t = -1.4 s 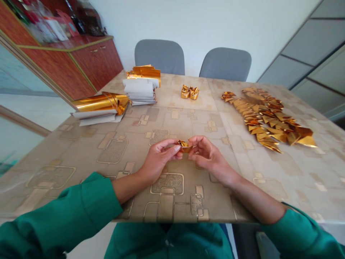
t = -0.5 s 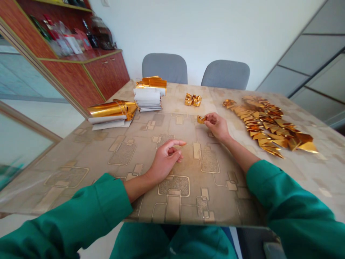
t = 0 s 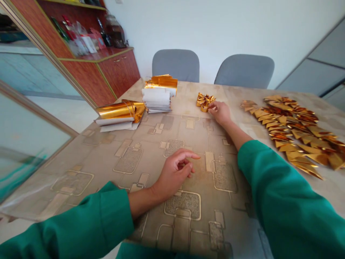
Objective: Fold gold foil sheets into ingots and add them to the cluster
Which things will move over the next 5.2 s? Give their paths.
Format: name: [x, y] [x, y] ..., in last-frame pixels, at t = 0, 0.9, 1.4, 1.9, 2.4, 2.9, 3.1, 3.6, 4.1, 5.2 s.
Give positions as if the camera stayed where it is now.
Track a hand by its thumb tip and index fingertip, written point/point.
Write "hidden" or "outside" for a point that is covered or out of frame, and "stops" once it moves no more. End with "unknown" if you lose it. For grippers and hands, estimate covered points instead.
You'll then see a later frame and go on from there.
gold foil sheet with white back: [115, 111] [115, 111] [115, 111] [115, 111] [117, 112] [181, 167] [200, 156] [205, 163] [204, 159] [204, 164]
left hand: [195, 165]/[199, 160] [194, 164]/[200, 160] [146, 123]/[151, 123] [119, 114]/[114, 121] [109, 110]/[109, 111] [172, 143]/[176, 142] [191, 156]/[193, 145] [200, 177]/[198, 158] [202, 183]/[202, 175] [189, 169]/[195, 163]
right hand: [210, 110]/[208, 108] [214, 110]/[211, 108] [214, 158]/[212, 156] [212, 159]/[209, 158] [213, 160]/[210, 159] [217, 155]/[208, 144] [217, 162]/[206, 145] [214, 163]/[218, 143] [225, 172]/[217, 145] [215, 159]/[217, 163]

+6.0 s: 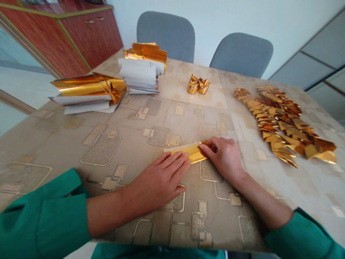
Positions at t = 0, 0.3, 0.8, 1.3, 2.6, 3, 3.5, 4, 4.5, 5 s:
left hand: [185, 187]/[190, 163] [184, 189]/[190, 163] [185, 188]/[189, 164] [184, 186]/[190, 163] [182, 163]/[184, 161] [179, 159]/[179, 160] [170, 161]/[181, 160] [176, 168]/[185, 163] [169, 167]/[179, 164] [164, 168]/[166, 165]
right hand: [200, 145]/[207, 150] [200, 144]/[206, 150] [202, 144]/[207, 149] [197, 159]/[194, 156] [202, 163]/[200, 159] [202, 158]/[203, 159] [212, 157]/[212, 158] [201, 172]/[196, 167] [218, 167]/[215, 167] [213, 166]/[213, 167]

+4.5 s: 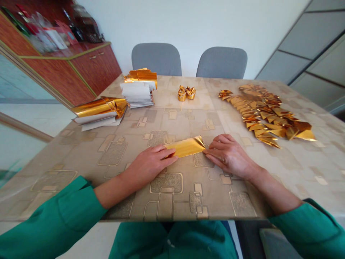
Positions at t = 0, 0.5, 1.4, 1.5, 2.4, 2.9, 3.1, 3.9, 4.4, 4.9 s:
gold foil sheet with white back: [185, 147] [182, 148] [179, 151] [179, 151] [179, 147] [177, 150] [176, 150] [177, 149] stops
left hand: [168, 161]/[177, 158] [163, 162]/[166, 161] [165, 161]/[166, 161] [166, 161]/[165, 161] [167, 154]/[166, 155] [166, 152]/[163, 155] [166, 152]/[162, 155] [169, 163]/[172, 159] [157, 161]/[165, 157] [173, 161]/[175, 158]
right hand: [207, 155]/[206, 157] [203, 154]/[205, 156] [180, 159]/[182, 162] [179, 159]/[182, 162] [180, 152]/[184, 157] [181, 150]/[183, 155] [181, 150]/[183, 154] [181, 151]/[182, 153] [184, 153]/[185, 156] [183, 153]/[182, 154]

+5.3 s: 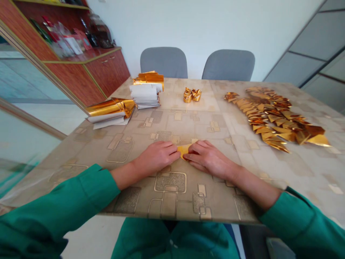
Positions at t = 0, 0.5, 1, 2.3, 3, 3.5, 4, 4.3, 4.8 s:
gold foil sheet with white back: [184, 150] [191, 155] [190, 154] [195, 165] [189, 148] [187, 150] stops
left hand: [175, 156]/[177, 155] [182, 164]/[185, 160] [178, 157]/[181, 155] [181, 165]/[184, 163] [186, 166]/[186, 157] [180, 162]/[180, 166] [177, 166]/[174, 168] [176, 164]/[173, 166] [175, 162]/[171, 164]
right hand: [188, 161]/[185, 160] [200, 159]/[195, 158] [207, 167]/[201, 161] [181, 135]/[183, 138] [190, 165]/[189, 167] [192, 165]/[189, 163] [189, 162]/[192, 164] [187, 158]/[192, 162] [187, 157]/[191, 160]

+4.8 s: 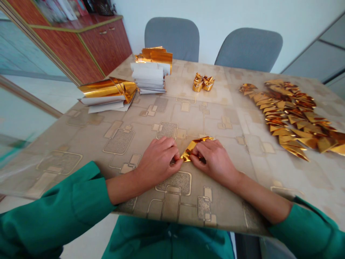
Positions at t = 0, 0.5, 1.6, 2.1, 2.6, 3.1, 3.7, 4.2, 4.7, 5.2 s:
gold foil sheet with white back: [191, 149] [193, 148] [198, 149] [200, 148] [199, 148] [197, 149] [195, 149] [196, 150] [196, 153] [201, 149]
left hand: [179, 159]/[175, 161] [182, 159]/[184, 158] [174, 169]/[180, 164] [187, 171]/[191, 166] [186, 167]/[193, 161] [185, 163]/[188, 159] [181, 165]/[189, 160] [189, 157]/[186, 158] [185, 152]/[188, 141] [187, 144]/[191, 143]
right hand: [193, 154]/[197, 158] [192, 155]/[196, 154] [204, 166]/[200, 165] [204, 165]/[199, 164] [218, 146]/[210, 142] [207, 146]/[205, 149] [200, 165]/[195, 166] [203, 141]/[200, 141] [206, 149]/[207, 150] [211, 153]/[202, 146]

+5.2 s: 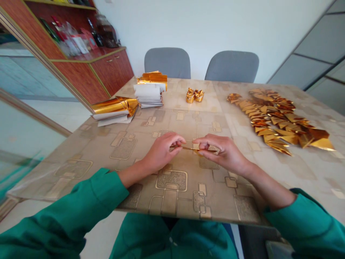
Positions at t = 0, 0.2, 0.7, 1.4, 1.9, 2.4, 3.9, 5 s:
gold foil sheet with white back: [193, 149] [194, 152] [193, 157] stops
left hand: [181, 146]/[184, 145] [187, 148]/[188, 153] [186, 168]/[188, 167] [186, 168]/[192, 161] [185, 171]/[192, 163] [184, 170]/[190, 165] [177, 178]/[192, 163] [186, 173]/[192, 164]
right hand: [201, 151]/[193, 145] [204, 158]/[202, 162] [201, 158]/[200, 160] [196, 153]/[197, 154] [196, 153]/[198, 151] [196, 149]/[196, 151] [202, 153]/[198, 151] [197, 157]/[199, 156]

